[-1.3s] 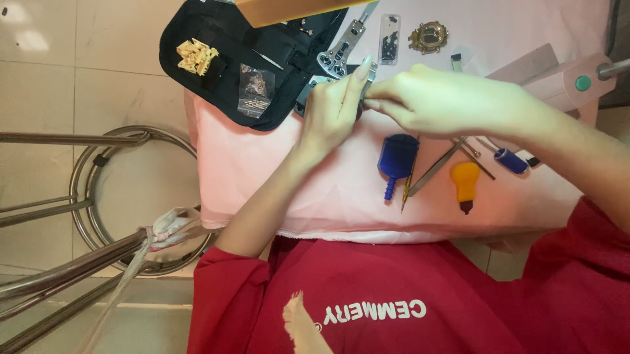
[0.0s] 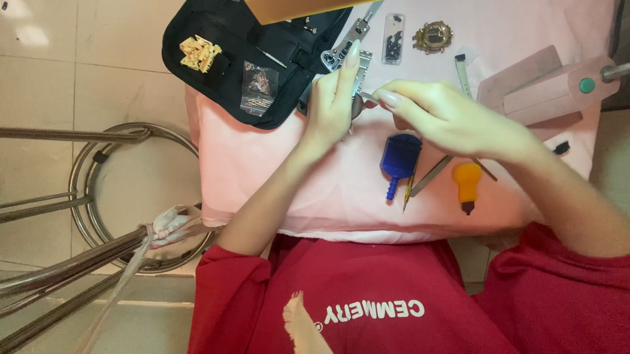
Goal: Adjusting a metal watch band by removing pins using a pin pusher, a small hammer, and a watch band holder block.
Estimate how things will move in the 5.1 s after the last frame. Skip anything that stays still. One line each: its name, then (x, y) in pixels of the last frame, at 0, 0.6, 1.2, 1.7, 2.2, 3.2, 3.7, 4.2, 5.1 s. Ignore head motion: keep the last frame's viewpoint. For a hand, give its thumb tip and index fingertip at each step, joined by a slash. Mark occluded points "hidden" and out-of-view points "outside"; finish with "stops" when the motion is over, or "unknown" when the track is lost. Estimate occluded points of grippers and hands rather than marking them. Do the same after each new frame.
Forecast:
silver metal wristwatch: (358, 90) (354, 88) (354, 89) (352, 89) (352, 88) (351, 88) (349, 85) (347, 85) (350, 128)
metal case-opening pry knife: (370, 98) (371, 104) (369, 104) (370, 105) (365, 102) (367, 108) (363, 105) (363, 104) (377, 139)
left hand: (352, 57)/(352, 95) (342, 56)/(342, 102) (339, 58)/(355, 85) (338, 58)/(350, 43) (336, 62)/(344, 51) (332, 62)/(334, 38) (329, 60)/(331, 38) (324, 58)/(324, 37) (329, 104)/(350, 119)
right hand: (386, 97)/(387, 120) (381, 111)/(369, 130) (379, 112)/(367, 132) (380, 111)/(368, 132) (371, 115)/(365, 125) (376, 118)/(366, 138) (370, 115)/(361, 135) (371, 113)/(358, 133) (389, 142)/(370, 166)

